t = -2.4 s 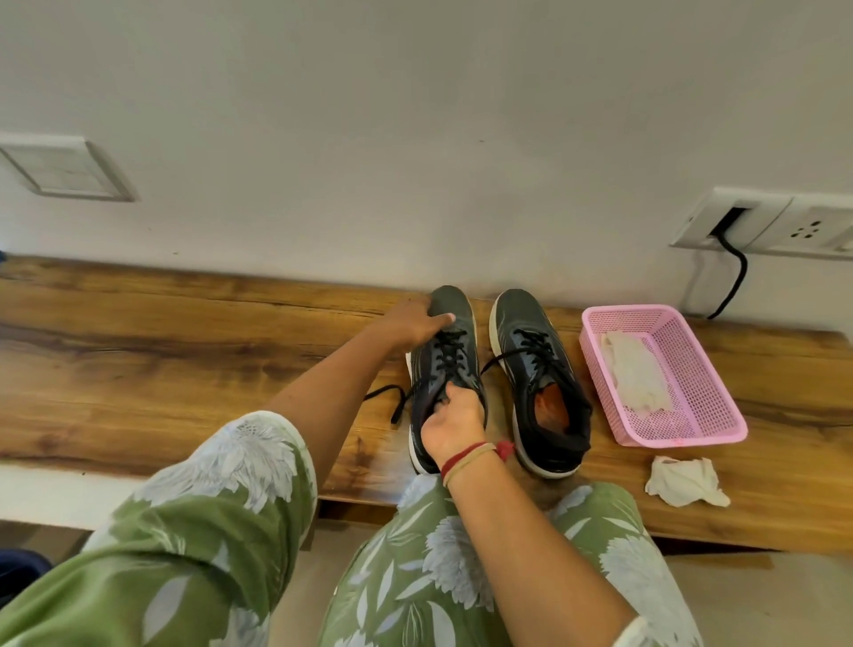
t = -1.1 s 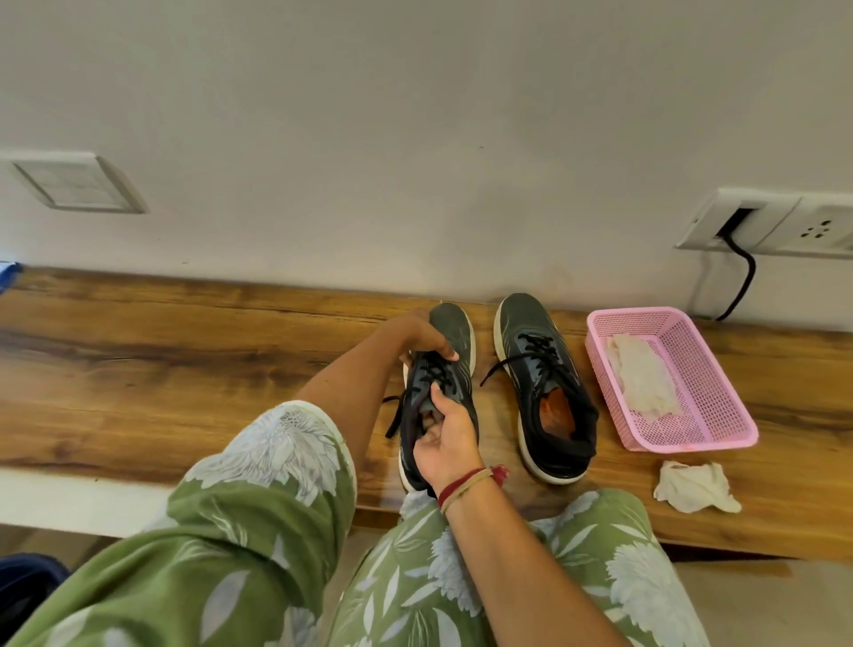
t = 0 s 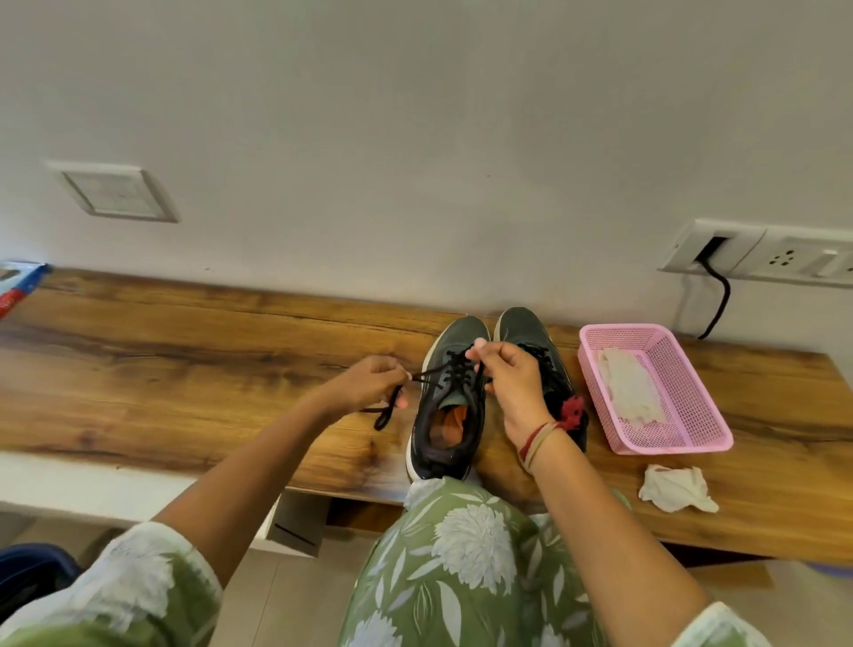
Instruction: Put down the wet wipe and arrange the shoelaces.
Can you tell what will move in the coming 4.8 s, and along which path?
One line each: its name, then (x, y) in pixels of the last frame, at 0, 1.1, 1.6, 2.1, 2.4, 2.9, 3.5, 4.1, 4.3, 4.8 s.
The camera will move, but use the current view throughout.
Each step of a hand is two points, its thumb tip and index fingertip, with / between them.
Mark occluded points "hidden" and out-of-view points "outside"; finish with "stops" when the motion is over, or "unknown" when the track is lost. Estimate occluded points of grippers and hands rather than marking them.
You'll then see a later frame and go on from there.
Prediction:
black shoelace: (440, 374) (503, 279) (495, 283) (496, 274) (493, 275) (508, 247) (529, 219) (524, 225) (534, 216) (528, 211)
left hand: (409, 376)/(409, 390) (526, 141)/(518, 133) (471, 246)/(490, 268) (479, 250)/(499, 247) (477, 262)/(495, 233) (486, 195)/(497, 175) (511, 100)/(526, 98) (512, 97)/(524, 105) (531, 108)/(548, 111) (531, 117)/(536, 113)
right hand: (478, 341)/(469, 352) (484, 237)/(468, 261) (498, 265)/(489, 261) (494, 244)/(483, 238) (497, 236)/(503, 224) (536, 156)/(521, 156) (572, 98)/(565, 85) (559, 99)/(554, 80) (556, 106)/(568, 92) (526, 151)/(510, 148)

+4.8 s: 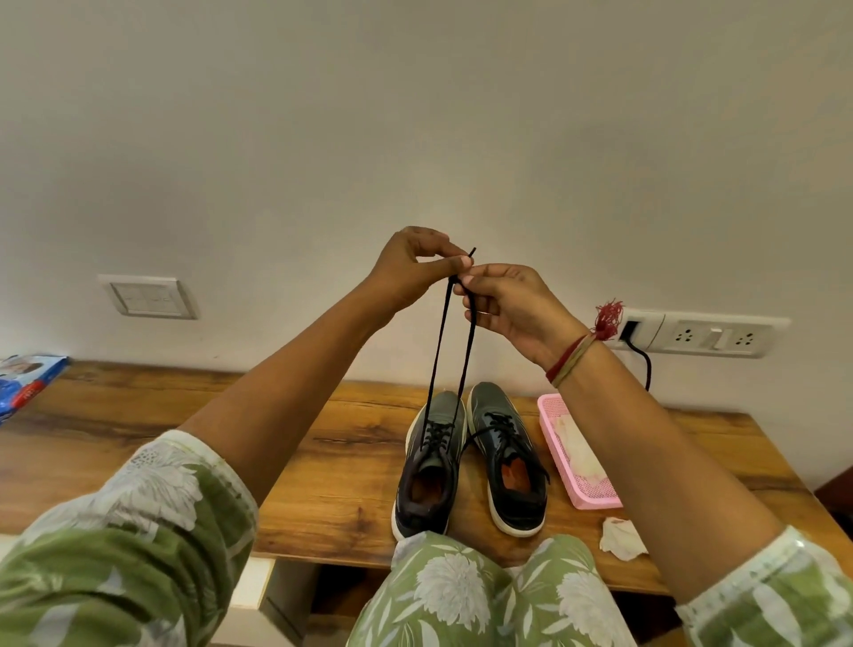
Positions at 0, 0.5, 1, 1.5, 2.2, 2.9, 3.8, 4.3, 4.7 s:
black shoelace: (454, 320) (460, 328) (451, 327) (445, 320) (443, 357) (438, 385) (432, 448) stops
left hand: (464, 258)/(468, 255) (452, 278)/(471, 302) (431, 294)/(455, 290) (437, 293)/(448, 293) (406, 308)/(411, 310) (405, 376)/(405, 384) (358, 433)/(347, 450) (414, 443)/(410, 439) (396, 432)/(394, 450)
right hand: (462, 279)/(452, 277) (470, 276)/(465, 279) (471, 300)/(461, 302) (459, 288)/(463, 282) (495, 308)/(489, 309) (474, 384)/(467, 389) (515, 437)/(517, 441) (450, 452)/(446, 451) (457, 446)/(452, 450)

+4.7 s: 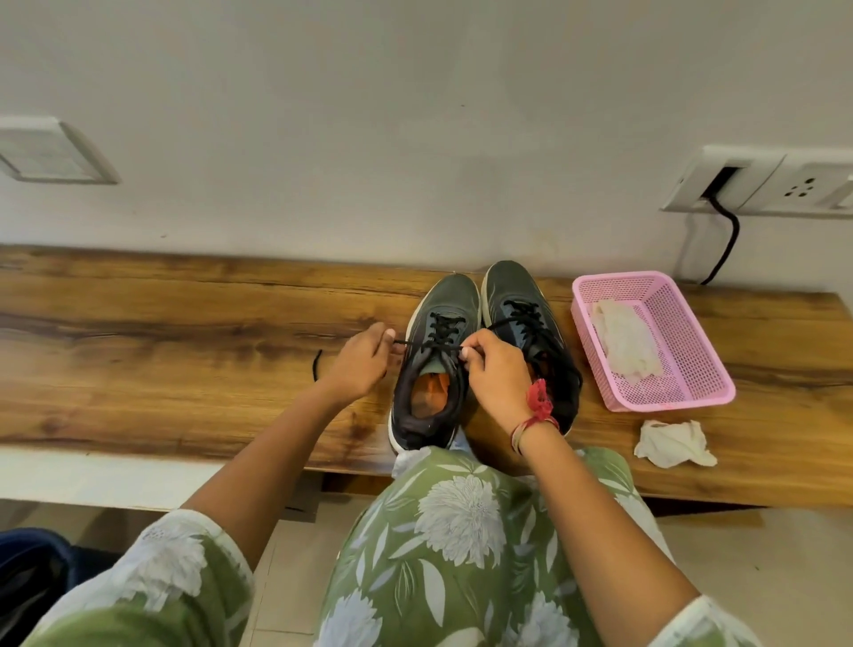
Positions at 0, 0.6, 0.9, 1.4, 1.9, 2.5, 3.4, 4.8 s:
black shoelace: (436, 345) (435, 348) (435, 337) (440, 331) (444, 330) (439, 329) (435, 337) (437, 348)
left hand: (391, 328)/(390, 349) (403, 329)/(399, 346) (417, 308)/(430, 321) (422, 310)/(436, 320) (433, 333)/(435, 326) (441, 328)/(423, 320) (423, 325)/(428, 324) (405, 358)/(389, 338)
right hand: (469, 345)/(463, 349) (470, 347)/(476, 364) (461, 311)/(455, 321) (454, 338)/(450, 319) (449, 327)/(456, 319) (444, 337)/(435, 322) (441, 339)/(436, 338) (514, 356)/(529, 342)

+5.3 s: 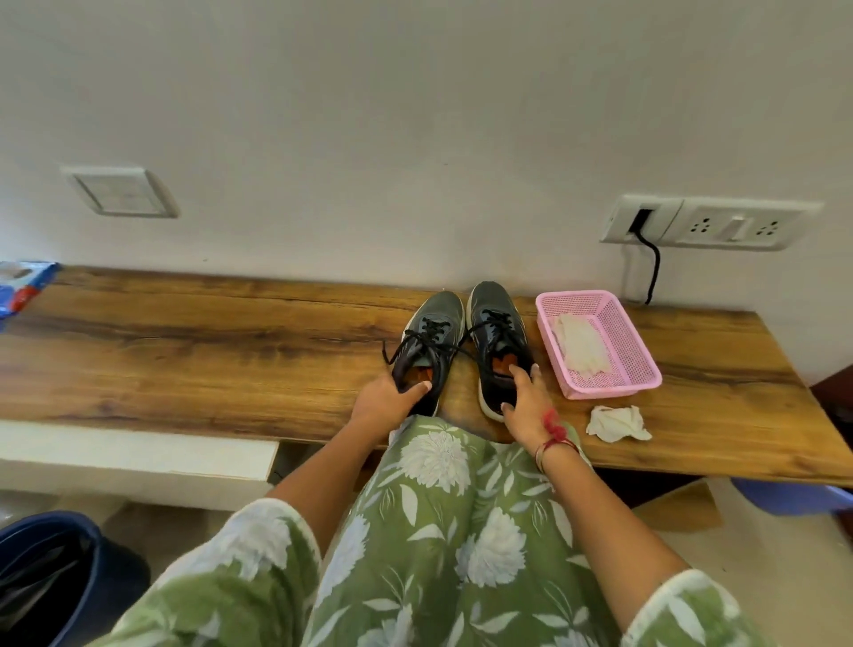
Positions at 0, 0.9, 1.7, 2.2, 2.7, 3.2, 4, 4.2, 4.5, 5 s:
grey and black sneaker: (426, 354) (424, 353) (421, 352) (428, 349) (425, 353) (409, 391) (325, 576) (321, 592) (315, 548) (350, 494)
grey and black sneaker: (500, 348) (504, 347) (500, 349) (500, 346) (500, 352) (486, 390) (431, 574) (417, 593) (382, 547) (395, 491)
black shoelace: (425, 341) (424, 342) (421, 340) (427, 337) (424, 339) (407, 369) (325, 525) (320, 547) (314, 518) (349, 475)
left hand: (428, 383)/(402, 394) (439, 417)/(423, 406) (445, 415)/(440, 388) (432, 411)/(440, 371) (441, 410)/(437, 385) (430, 463)/(426, 430) outside/(347, 618) outside/(343, 625) (334, 594)/(333, 561) (355, 534)/(359, 507)
right hand: (506, 403)/(511, 366) (504, 404)/(496, 390) (510, 404)/(495, 384) (512, 400)/(493, 383) (505, 412)/(493, 390) (508, 471)/(480, 448) outside outside/(409, 633) (387, 618)/(379, 587) (392, 544)/(390, 527)

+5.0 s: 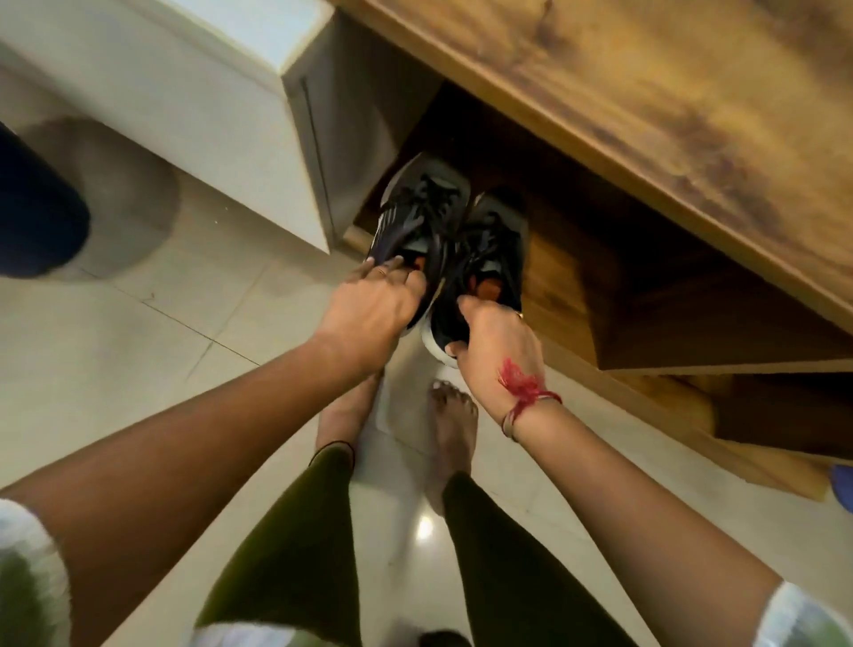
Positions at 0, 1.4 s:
grey and black sneaker: (414, 233) (458, 180)
grey and black sneaker: (482, 267) (512, 203)
left hand: (399, 296)/(418, 262) (440, 278)/(445, 214)
right hand: (452, 336)/(457, 312) (459, 298)/(458, 250)

